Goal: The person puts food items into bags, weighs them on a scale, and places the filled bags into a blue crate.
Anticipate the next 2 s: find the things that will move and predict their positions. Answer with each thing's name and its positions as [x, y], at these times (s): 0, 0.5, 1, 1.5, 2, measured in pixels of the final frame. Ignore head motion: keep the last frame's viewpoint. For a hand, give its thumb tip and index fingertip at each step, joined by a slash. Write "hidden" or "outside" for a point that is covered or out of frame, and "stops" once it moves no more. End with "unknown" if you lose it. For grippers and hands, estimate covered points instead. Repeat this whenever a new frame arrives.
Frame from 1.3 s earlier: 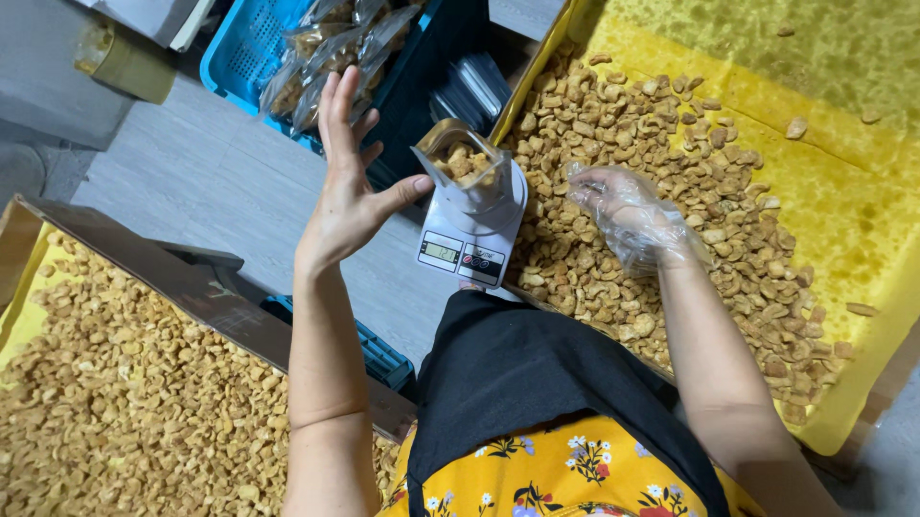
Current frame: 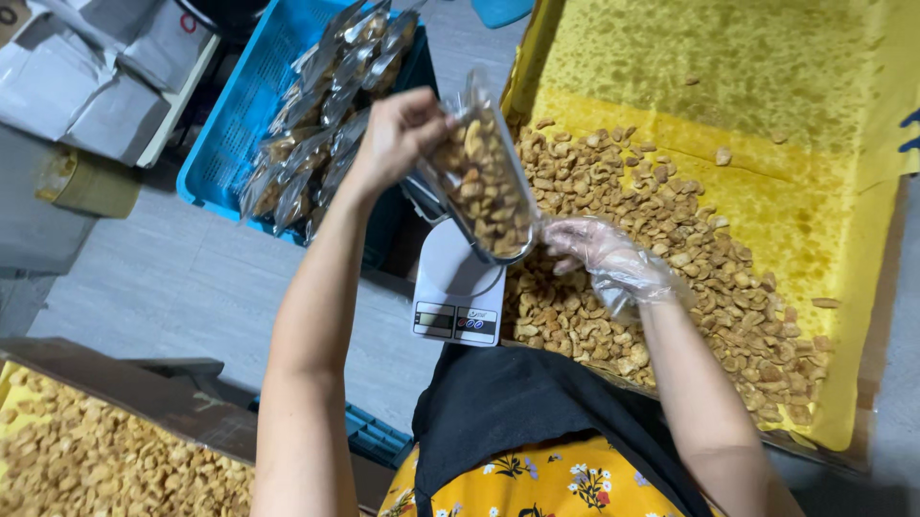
clear plastic pouch of snack pieces: [479, 175] [592, 136] [607, 122] [572, 201] [584, 197]
left hand: [453, 124]/[439, 133] [582, 71]/[565, 74] [621, 192]/[563, 99] [574, 247]/[533, 181] [584, 242]/[544, 170]
right hand: [554, 244]/[548, 236] [596, 249]/[579, 216] [647, 213]/[627, 198] [572, 289]/[566, 279] [594, 283]/[583, 269]

